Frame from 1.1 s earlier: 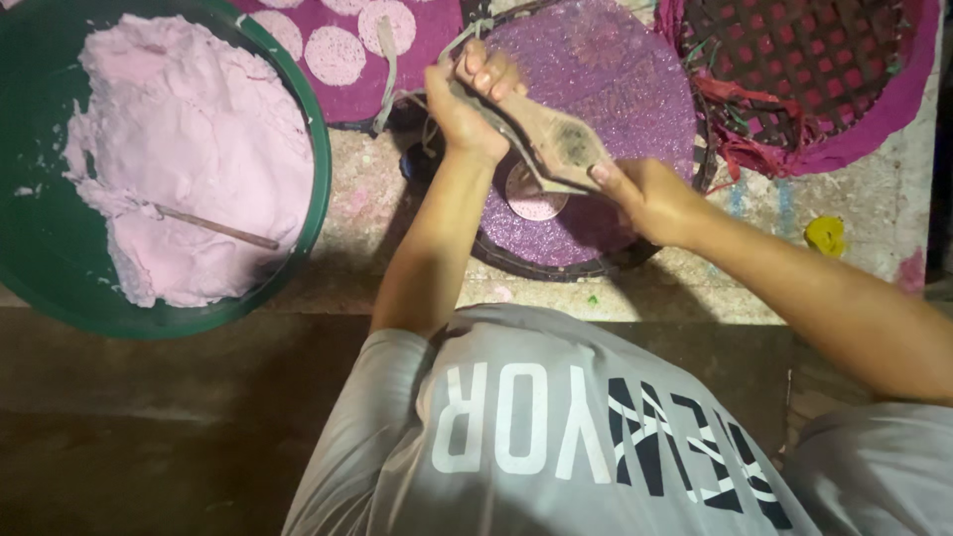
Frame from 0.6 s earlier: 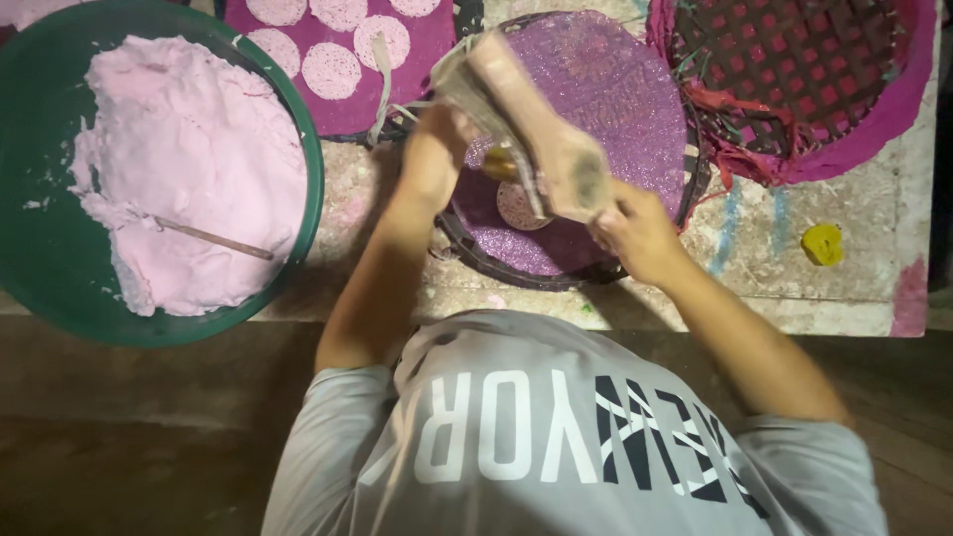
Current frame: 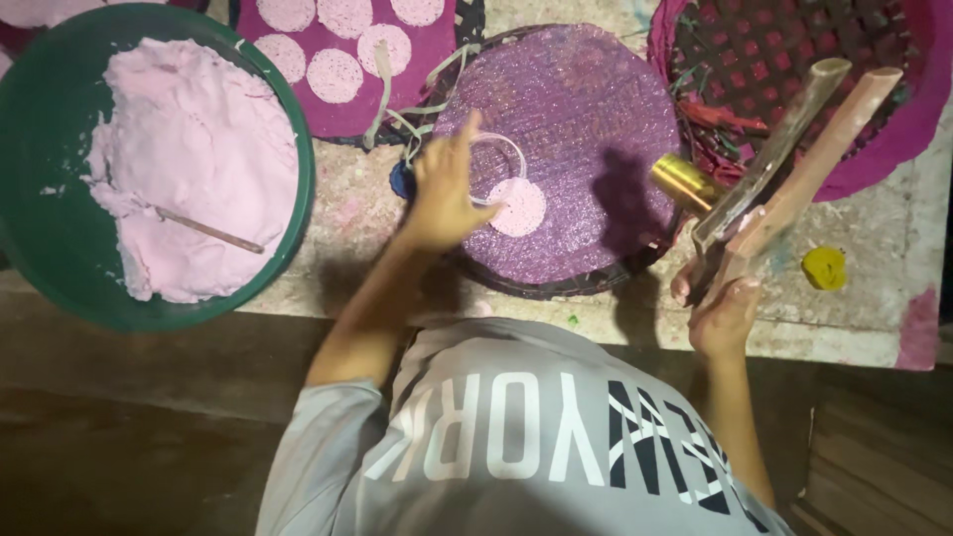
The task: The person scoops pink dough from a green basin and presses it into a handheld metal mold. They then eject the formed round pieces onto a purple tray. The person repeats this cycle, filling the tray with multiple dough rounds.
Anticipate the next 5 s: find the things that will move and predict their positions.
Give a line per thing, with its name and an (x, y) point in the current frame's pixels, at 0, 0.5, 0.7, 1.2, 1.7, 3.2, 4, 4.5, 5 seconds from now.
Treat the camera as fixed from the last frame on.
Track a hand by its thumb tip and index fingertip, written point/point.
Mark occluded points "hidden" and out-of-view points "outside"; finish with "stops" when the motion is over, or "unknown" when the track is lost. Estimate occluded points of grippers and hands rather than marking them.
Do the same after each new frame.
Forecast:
wooden-handled dough press with brass mold: (752, 201) (486, 388) (455, 437) (74, 357) outside outside outside outside outside
wooden-handled knife: (201, 228) (201, 228) (201, 228) (201, 228) (131, 174) (71, 160) outside (8, 201) (103, 205)
thin white ring: (491, 168) (422, 123) stops
left hand: (503, 209)/(469, 110) (552, 361)/(594, 286) (455, 435)/(460, 396) (45, 397)/(86, 363) outside (28, 233)/outside outside (22, 226)/outside outside
right hand: (759, 290)/(705, 251) (594, 362)/(607, 291) (555, 429)/(538, 363) (188, 251)/(144, 240) (94, 243)/(67, 190) (1, 198)/(0, 181) outside outside (52, 230)/(10, 197)

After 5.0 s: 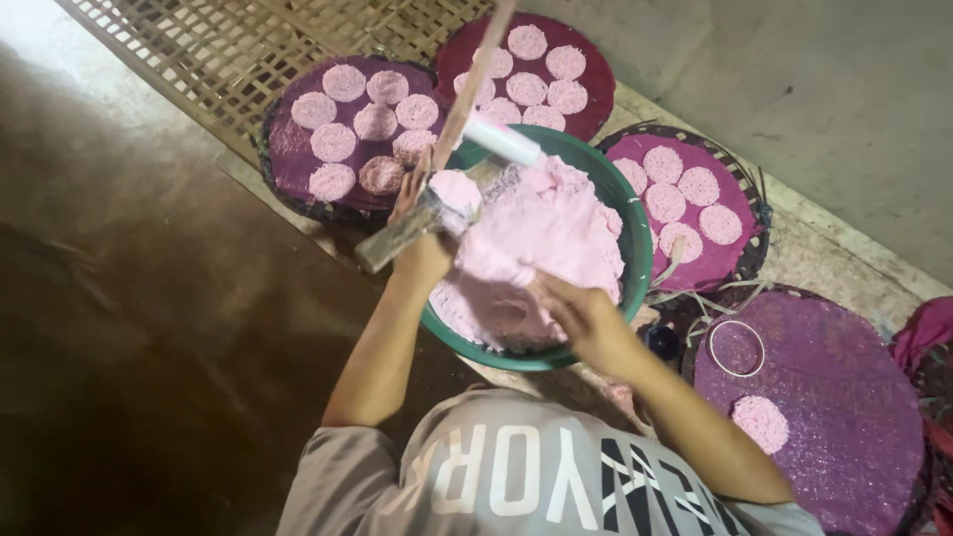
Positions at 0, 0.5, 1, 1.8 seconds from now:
wooden-handled dough press with brass mold: (447, 186) (422, 135) (729, 364) (890, 465)
wooden-handled knife: (524, 278) (533, 262) (492, 252) (492, 252)
left hand: (479, 204)/(464, 171) (458, 164)/(448, 141) (663, 389)/(693, 357) (818, 463)/(857, 436)
right hand: (553, 296)/(542, 262) (553, 280)/(537, 253) (875, 429)/outside outside/(859, 493)

